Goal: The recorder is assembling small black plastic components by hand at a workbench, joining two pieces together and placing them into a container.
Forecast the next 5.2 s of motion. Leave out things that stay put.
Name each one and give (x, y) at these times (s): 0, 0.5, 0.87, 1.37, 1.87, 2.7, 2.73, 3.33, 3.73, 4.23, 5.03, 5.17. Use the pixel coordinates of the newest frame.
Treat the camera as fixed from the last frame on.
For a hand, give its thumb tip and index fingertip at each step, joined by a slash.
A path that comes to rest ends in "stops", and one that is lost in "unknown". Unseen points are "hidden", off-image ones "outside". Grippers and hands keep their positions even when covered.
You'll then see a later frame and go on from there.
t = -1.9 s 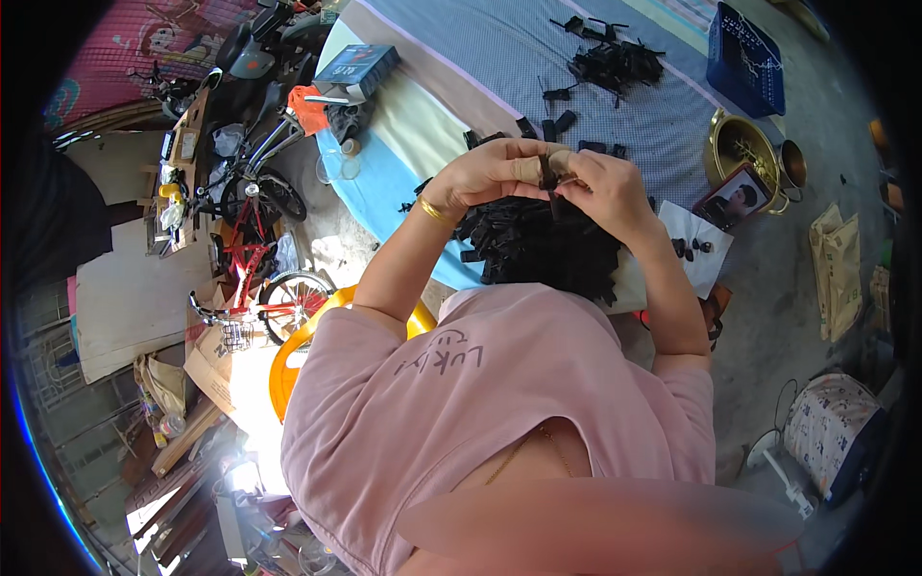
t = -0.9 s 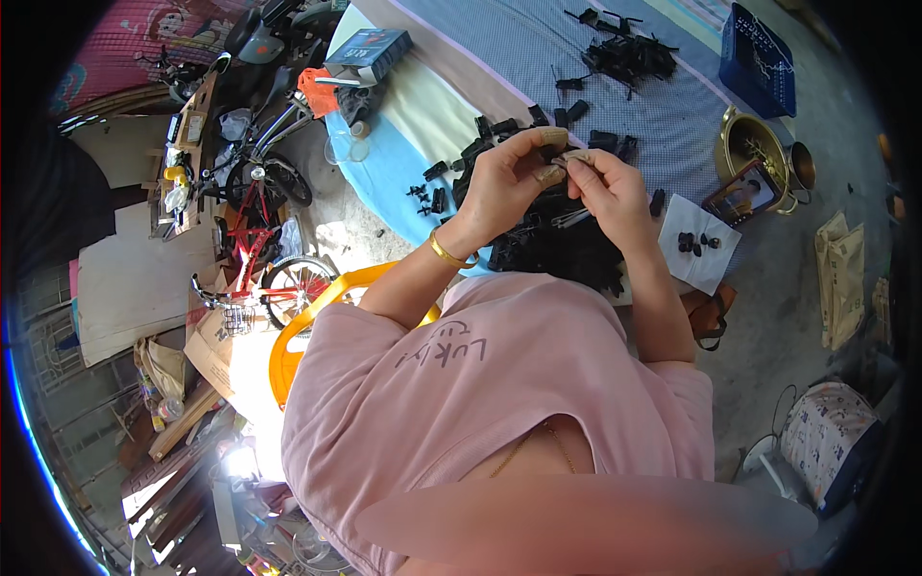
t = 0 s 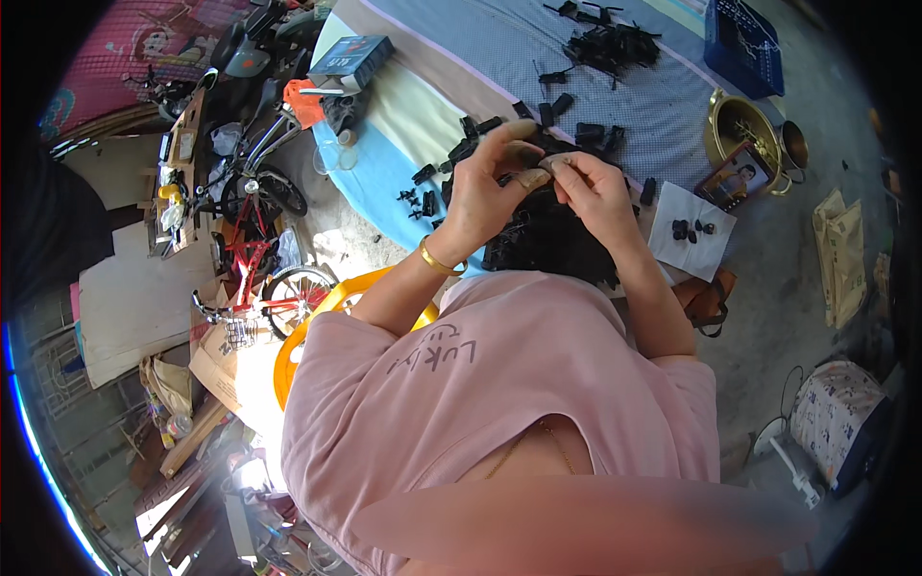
small metal trimming tool: (552, 168) (598, 186) (574, 171) (560, 169) (556, 83) (557, 118) (557, 120) (556, 163) (553, 161) (563, 167) (560, 164) (568, 167)
small black plastic part: (530, 158) (574, 209) (557, 179) (539, 169) hidden hidden hidden hidden hidden hidden hidden hidden
small black plastic part: (553, 78) (553, 78) (553, 78) (553, 78) (553, 78) (530, 174) (530, 177) (532, 145) (534, 151) (550, 156) (539, 164) (556, 168)
left hand: (545, 177)/(538, 140) (537, 239)/(561, 180) (557, 195)/(548, 186) (548, 179)/(546, 154) (532, 190)/(535, 160) (513, 178)/(554, 144) (511, 180)/(554, 148) (542, 165)/(535, 130) (548, 172)/(546, 135) (558, 176)/(559, 136) (553, 177)/(552, 142) (560, 189)/(556, 136)
right hand: (554, 168)/(546, 168) (586, 200)/(579, 182) (573, 182)/(565, 173) (564, 171)/(558, 173) (552, 88)/(553, 75) (545, 178)/(533, 157) (546, 181)/(534, 160) (569, 160)/(553, 154) (562, 160)/(550, 167) (567, 165)/(557, 170) (565, 166)/(556, 166) (569, 178)/(568, 167)

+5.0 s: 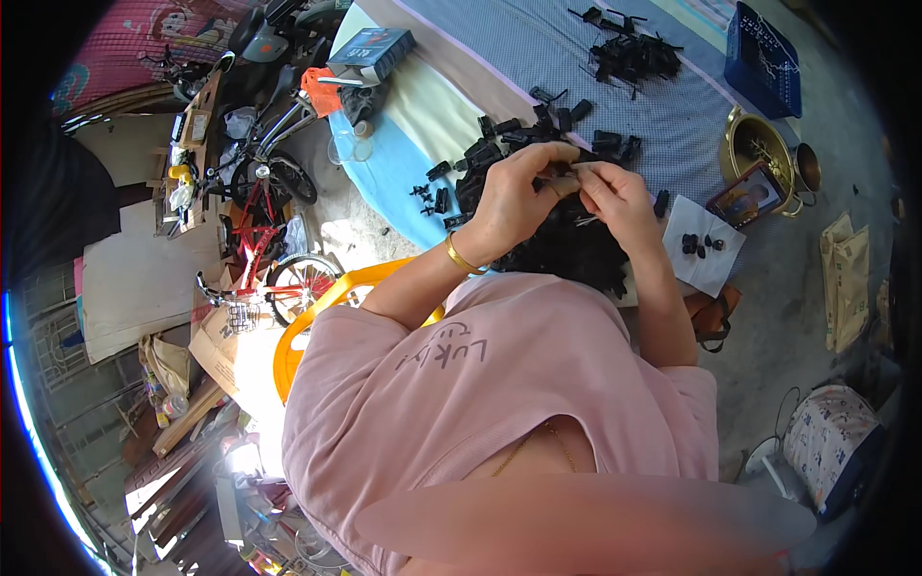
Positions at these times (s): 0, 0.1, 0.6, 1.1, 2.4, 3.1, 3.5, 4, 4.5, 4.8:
small metal trimming tool: (576, 171) (584, 174) (619, 188) hidden (573, 189) (612, 161) (604, 177) (600, 176) (609, 181) (640, 194)
small black plastic part: (558, 170) (573, 176) (592, 206) (581, 185) hidden hidden hidden hidden hidden hidden
small black plastic part: (543, 95) (543, 95) (543, 95) (543, 95) (546, 94) (598, 163) (588, 159) (584, 170) (586, 179) (612, 207)
left hand: (569, 184)/(570, 149) (575, 196)/(574, 143) (563, 231)/(589, 175) (576, 208)/(574, 193) (554, 97)/(547, 83) (596, 154)/(608, 139) (597, 181)/(604, 145) (595, 185)/(594, 159) (596, 204)/(606, 154) (587, 236)/(605, 196)
right hand: (582, 174)/(572, 172) (585, 186)/(584, 175) (605, 194)/(606, 182) (600, 185)/(595, 179) (577, 193)/(577, 191) (614, 157)/(610, 146) (615, 175)/(603, 170) (603, 177)/(590, 174) (597, 191)/(603, 176) (628, 202)/(625, 189)

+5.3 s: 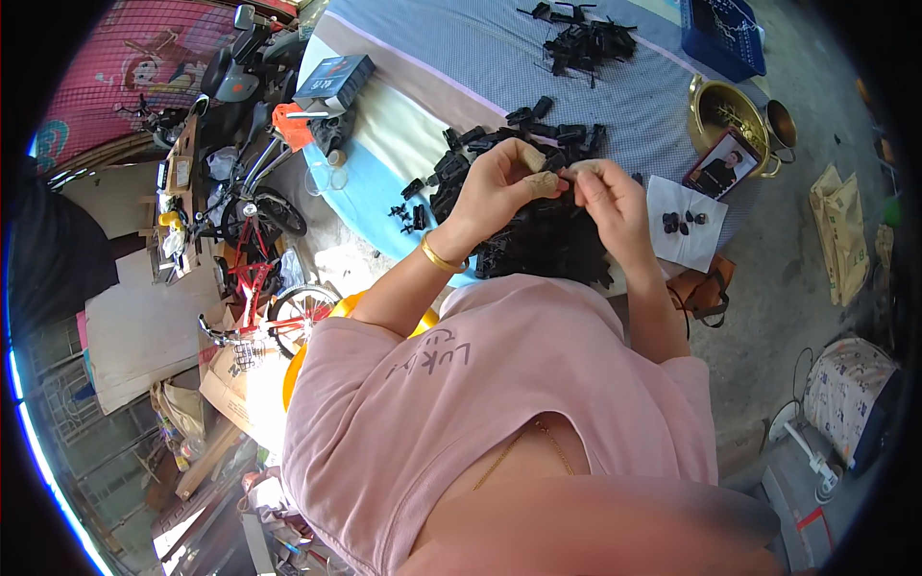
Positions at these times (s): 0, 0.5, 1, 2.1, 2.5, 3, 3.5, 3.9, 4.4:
small metal trimming tool: (565, 176) (564, 171) (563, 170) (537, 126) (556, 140) (544, 151) (566, 162) (576, 182) (555, 165)
small black plastic part: hidden hidden hidden (502, 110) (524, 124) (527, 144) (546, 159) (551, 202) (541, 156)
left hand: (553, 180)/(546, 170) (554, 179)/(553, 155) (556, 176)/(556, 155) (495, 116)/(504, 100) (528, 137)/(529, 106) (537, 160)/(535, 132) (551, 177)/(548, 126) (543, 216)/(553, 181) (546, 169)/(539, 147)
right hand: (583, 171)/(570, 169) (572, 173)/(565, 174) (571, 171)/(563, 177) (535, 128)/(537, 122) (571, 150)/(569, 134) (550, 152)/(539, 156) (557, 166)/(557, 154) (567, 197)/(563, 186) (567, 166)/(558, 164)

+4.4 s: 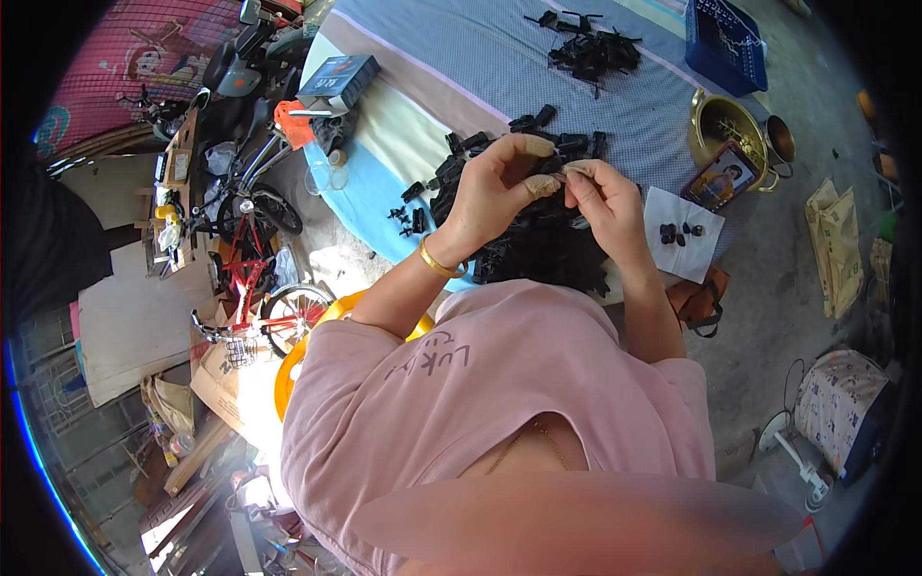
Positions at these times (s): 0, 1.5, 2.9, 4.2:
small metal trimming tool: (560, 176) (570, 141) (568, 183) (590, 200)
small black plastic part: hidden (557, 146) (555, 174) (566, 216)
left hand: (552, 179)/(545, 157) (549, 156)/(536, 96) (564, 191)/(567, 166) (549, 234)/(563, 195)
right hand: (572, 177)/(563, 175) (569, 137)/(578, 148) (577, 181)/(573, 183) (577, 212)/(575, 194)

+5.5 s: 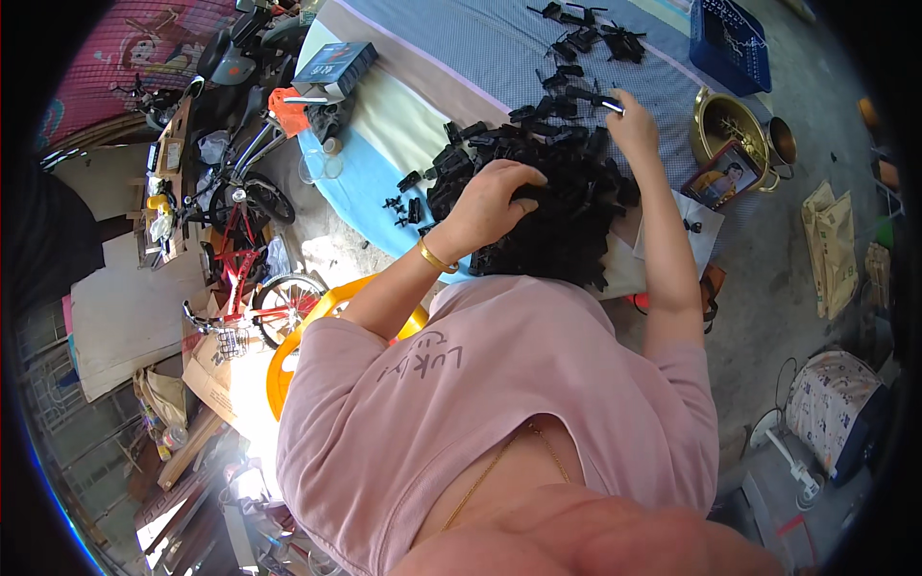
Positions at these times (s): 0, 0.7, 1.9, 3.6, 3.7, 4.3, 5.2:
small metal trimming tool: (612, 107) (569, 157) hidden (554, 187) (554, 187) (578, 140) (563, 168)
small black plastic part: (602, 101) (570, 139) (545, 162) (535, 181) (535, 182) hidden hidden
left hand: (532, 199)/(536, 175) (565, 180)/(567, 119) (558, 175)/(556, 148) (547, 198)/(543, 171) (547, 198)/(543, 173) (527, 198)/(528, 165) (545, 174)/(531, 130)
right hand: (609, 112)/(611, 98) (558, 164)/(556, 156) unknown

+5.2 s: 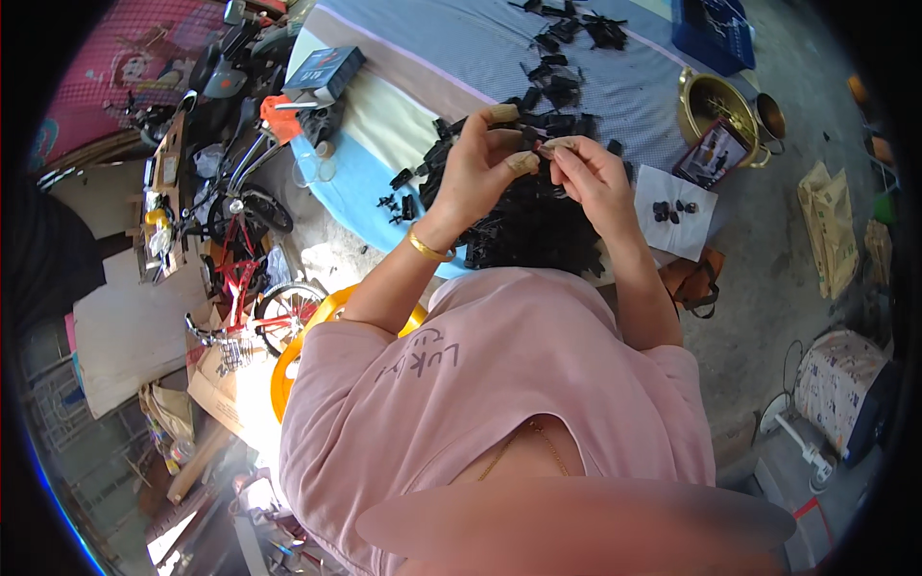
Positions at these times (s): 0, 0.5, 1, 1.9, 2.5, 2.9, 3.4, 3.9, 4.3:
small metal trimming tool: (547, 150) (538, 153) (549, 163) (529, 165) (558, 100) (539, 120) (555, 145) (548, 156) (554, 162)
small black plastic part: (527, 141) (521, 149) (502, 140) (510, 160) hidden hidden hidden hidden hidden
small black plastic part: hidden hidden hidden hidden (555, 103) (520, 118) (526, 132) (524, 155) (537, 159)
left hand: (530, 157)/(514, 116) (529, 160)/(524, 141) (492, 132)/(505, 116) (523, 177)/(519, 149) (451, 138)/(446, 114) (502, 124)/(489, 103) (538, 147)/(539, 111) (535, 164)/(537, 137) (543, 185)/(550, 127)
right hand: (559, 150)/(546, 150) (544, 155)/(536, 161) (541, 169)/(546, 153) (534, 167)/(522, 169) (549, 102)/(567, 101) (540, 124)/(545, 118) (571, 144)/(555, 143) (547, 157)/(533, 161) (531, 174)/(542, 157)

